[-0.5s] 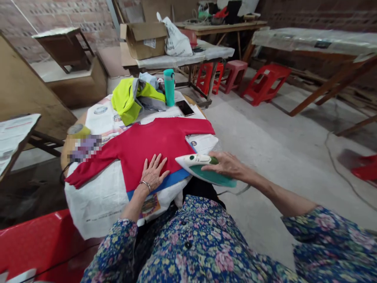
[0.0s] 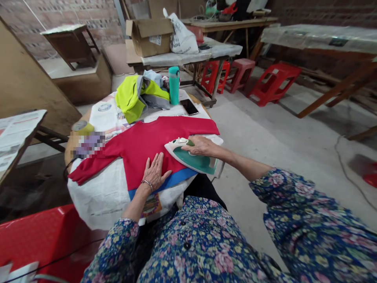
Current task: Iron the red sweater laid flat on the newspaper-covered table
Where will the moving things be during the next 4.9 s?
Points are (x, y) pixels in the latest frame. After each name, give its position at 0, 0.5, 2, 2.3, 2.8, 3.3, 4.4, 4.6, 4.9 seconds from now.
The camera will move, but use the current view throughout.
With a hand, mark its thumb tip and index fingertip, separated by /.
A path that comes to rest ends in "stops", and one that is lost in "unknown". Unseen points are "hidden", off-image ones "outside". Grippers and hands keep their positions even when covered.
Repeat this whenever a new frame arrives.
white and teal iron: (190, 155) hidden (223, 165) (203, 141) (211, 137) (201, 133) (212, 135) (205, 136) (198, 143)
left hand: (169, 170)/(162, 154) (169, 170)/(166, 157) (181, 182)/(179, 171) (187, 158)/(184, 151) (194, 165)/(196, 155) (204, 180)/(205, 161) (165, 161)/(165, 150) (189, 174)/(193, 162) (198, 188)/(203, 172)

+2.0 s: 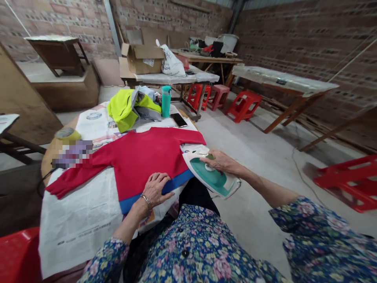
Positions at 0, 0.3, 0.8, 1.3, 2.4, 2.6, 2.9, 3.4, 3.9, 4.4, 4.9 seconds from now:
white and teal iron: (211, 171) (193, 150) (199, 147) (190, 143) (199, 145) (193, 146) (188, 153) (198, 167) (174, 175) (168, 175) (176, 176)
left hand: (172, 191)/(170, 180) (177, 167)/(175, 160) (184, 174)/(186, 164) (194, 189)/(194, 170) (156, 171)/(156, 160) (180, 182)/(183, 171) (189, 197)/(193, 180) (168, 195)/(170, 187) (139, 164)/(141, 162) (128, 141)/(127, 140) (122, 141)/(118, 141)
right hand: (199, 158)/(204, 163) (184, 141)/(190, 144) (191, 134)/(195, 140) (182, 134)/(187, 137) (193, 135)/(196, 137) (188, 134)/(191, 136) (182, 145)/(186, 143) (198, 170)/(196, 165) (174, 179)/(175, 172) (167, 185)/(170, 177) (175, 183)/(175, 178)

